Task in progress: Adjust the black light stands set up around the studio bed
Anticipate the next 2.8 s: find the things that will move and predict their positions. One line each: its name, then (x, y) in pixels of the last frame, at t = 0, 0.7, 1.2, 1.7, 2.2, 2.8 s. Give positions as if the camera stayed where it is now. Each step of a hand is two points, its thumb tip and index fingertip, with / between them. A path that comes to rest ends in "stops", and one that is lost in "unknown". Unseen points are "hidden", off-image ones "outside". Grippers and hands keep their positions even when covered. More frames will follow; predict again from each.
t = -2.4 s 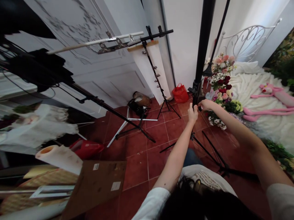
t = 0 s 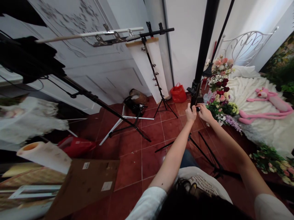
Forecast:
black light stand with lamp head: (194, 95) (194, 95) (195, 96) (193, 104) stops
left hand: (194, 104)/(195, 106) (194, 104)/(195, 106) (194, 105)/(195, 108) (180, 101)/(190, 100) (186, 103)/(194, 108) (187, 105)/(192, 109)
right hand: (199, 111)/(196, 107) (204, 107)/(206, 97) (190, 63)/(192, 63) (191, 83)/(193, 80) (189, 90)/(190, 87) (194, 110)/(194, 105)

